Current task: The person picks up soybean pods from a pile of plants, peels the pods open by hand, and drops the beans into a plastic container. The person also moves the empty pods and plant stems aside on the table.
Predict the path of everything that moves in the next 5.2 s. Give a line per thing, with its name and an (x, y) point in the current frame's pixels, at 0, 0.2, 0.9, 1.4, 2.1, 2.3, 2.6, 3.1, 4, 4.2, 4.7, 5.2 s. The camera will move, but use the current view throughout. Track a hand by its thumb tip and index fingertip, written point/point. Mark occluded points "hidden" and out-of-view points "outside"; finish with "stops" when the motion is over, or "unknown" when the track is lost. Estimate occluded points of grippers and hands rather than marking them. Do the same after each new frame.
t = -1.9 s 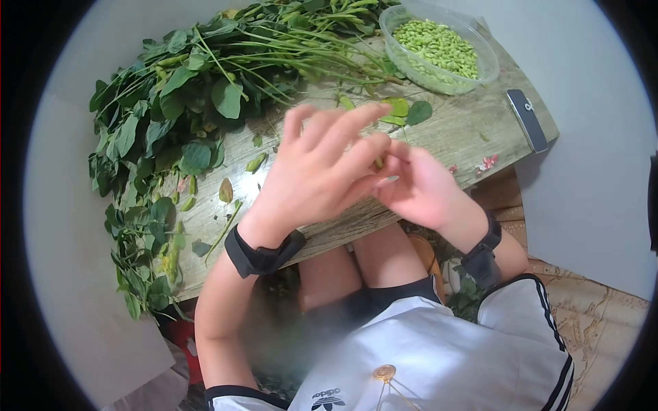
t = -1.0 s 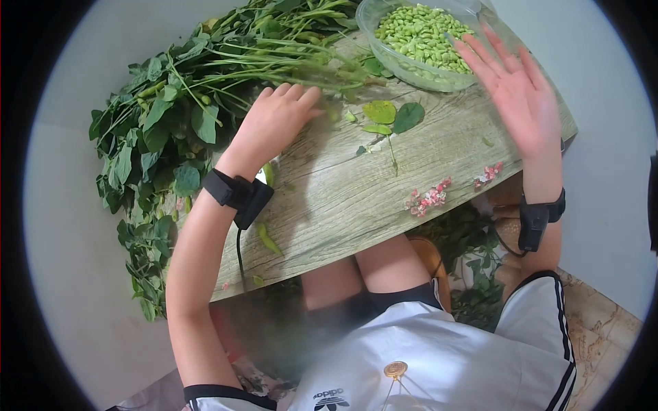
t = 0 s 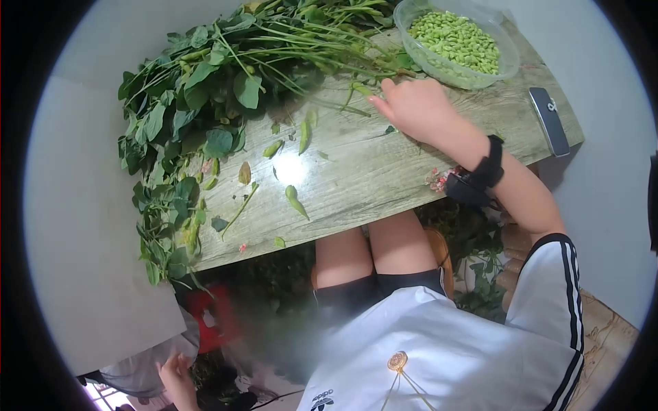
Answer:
light green soybean pod: (362, 89) (362, 89) (362, 89) (362, 89) (362, 89) (362, 89) (359, 90) (308, 115) hidden hidden hidden hidden
left hand: (186, 359)/(173, 348) (187, 338)/(173, 312) (169, 310)/(167, 292) (186, 349)/(186, 339) (171, 320)/(171, 291) (162, 239)/(177, 193) (298, 114)/(304, 101) (290, 95)/(292, 129) (284, 122)/(279, 108) (301, 139)/(300, 124) (227, 310)/(223, 291) (280, 80)/(288, 61)
right hand: (374, 99)/(394, 95) (373, 106)/(390, 102) (511, 30)/(516, 25) (470, 10)/(484, 13) (385, 40)/(389, 40) (377, 89)/(381, 84) (367, 98)/(379, 91) (311, 121)/(318, 113) (309, 83)/(314, 84) (311, 79)/(318, 82) (308, 79)/(314, 87) (330, 47)/(334, 64)

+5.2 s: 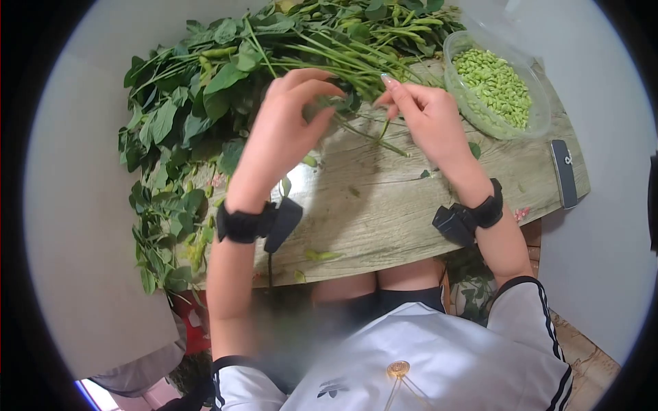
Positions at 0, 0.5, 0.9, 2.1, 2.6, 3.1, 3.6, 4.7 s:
long green soybean pod: hidden hidden hidden (369, 140) (348, 140) (346, 145) (345, 151) (341, 157)
left hand: (325, 107)/(338, 87) (342, 79)/(340, 57) (342, 72)/(339, 68) (157, 261)/(172, 165) (341, 133)/(347, 166) (328, 135)/(325, 166) (338, 152)/(345, 171) (343, 158)/(354, 176)
right hand: (389, 82)/(386, 99) (354, 100)/(369, 100) (355, 99)/(369, 99) (365, 141)/(376, 146) (352, 150)/(355, 131) (359, 154)/(357, 144) (361, 164)/(359, 148) (358, 169)/(358, 158)

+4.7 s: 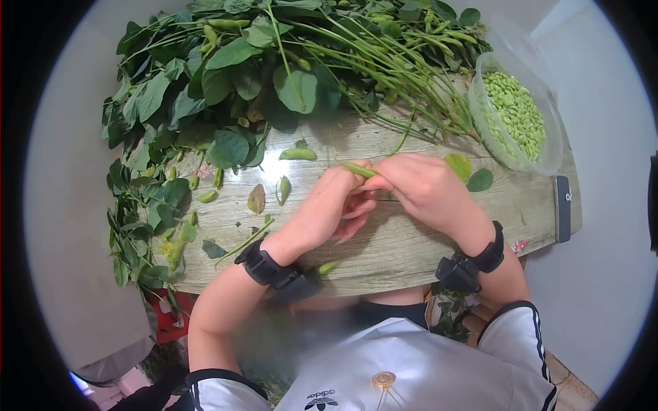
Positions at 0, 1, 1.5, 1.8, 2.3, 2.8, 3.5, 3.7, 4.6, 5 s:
long green soybean pod: (359, 170) (359, 173) (355, 174) (364, 173) (358, 170) (352, 170) (355, 168) (355, 159) (360, 171) (372, 147)
left hand: (361, 172)/(370, 193) (357, 169)/(366, 198) (361, 175)/(366, 204) (354, 165)/(346, 196) (355, 164)/(362, 189) (352, 170)/(375, 195) (360, 175)/(381, 184) (374, 180)/(379, 189) (356, 173)/(372, 182) (338, 156)/(369, 157)
right hand: (376, 186)/(379, 174) (374, 193)/(386, 181) (372, 195)/(380, 183) (376, 190)/(390, 180) (375, 190)/(387, 178) (379, 189)/(391, 181) (379, 162)/(371, 169) (381, 158)/(382, 168) (376, 166)/(388, 171) (395, 144)/(399, 161)

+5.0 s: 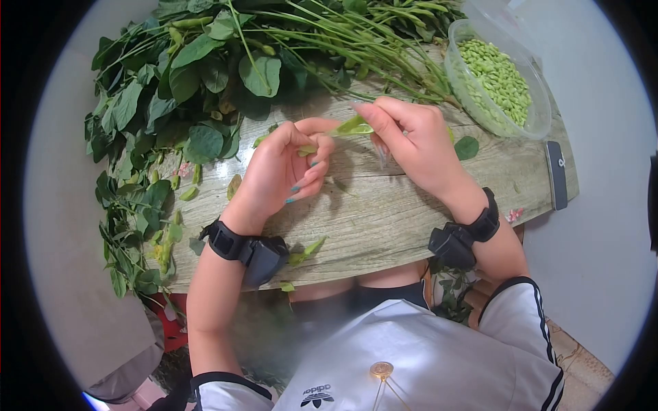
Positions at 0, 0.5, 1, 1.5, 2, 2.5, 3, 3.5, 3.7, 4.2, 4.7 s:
long green soybean pod: (352, 126) (457, 156) (552, 200) stops
plump green soybean pod: (191, 23) (191, 23) (191, 23) (191, 23) (191, 23) (191, 23) (184, 25) (176, 28) (187, 27) (195, 27) (187, 27)
shelled green soybeans: (306, 151) (319, 157) (327, 160) hidden hidden hidden hidden hidden hidden hidden hidden
left hand: (307, 135)/(340, 132) (315, 124)/(352, 146) (273, 106)/(355, 124) (279, 102)/(358, 114) (320, 140)/(315, 159) (305, 119)/(358, 163) (272, 118)/(295, 113) (152, 44)/(130, 13) (177, 38)/(180, 23) (179, 32)/(179, 26) (176, 34)/(182, 21)
right hand: (363, 114)/(371, 132) (484, 74)/(452, 139) (339, 174)/(317, 142) (365, 154)/(346, 139) (495, 54)/(487, 28) (208, 26)/(200, 20) (189, 40)/(181, 18) (181, 36)/(189, 28) (184, 32)/(194, 33) (217, 10)/(220, 9) (181, 46)/(204, 26)

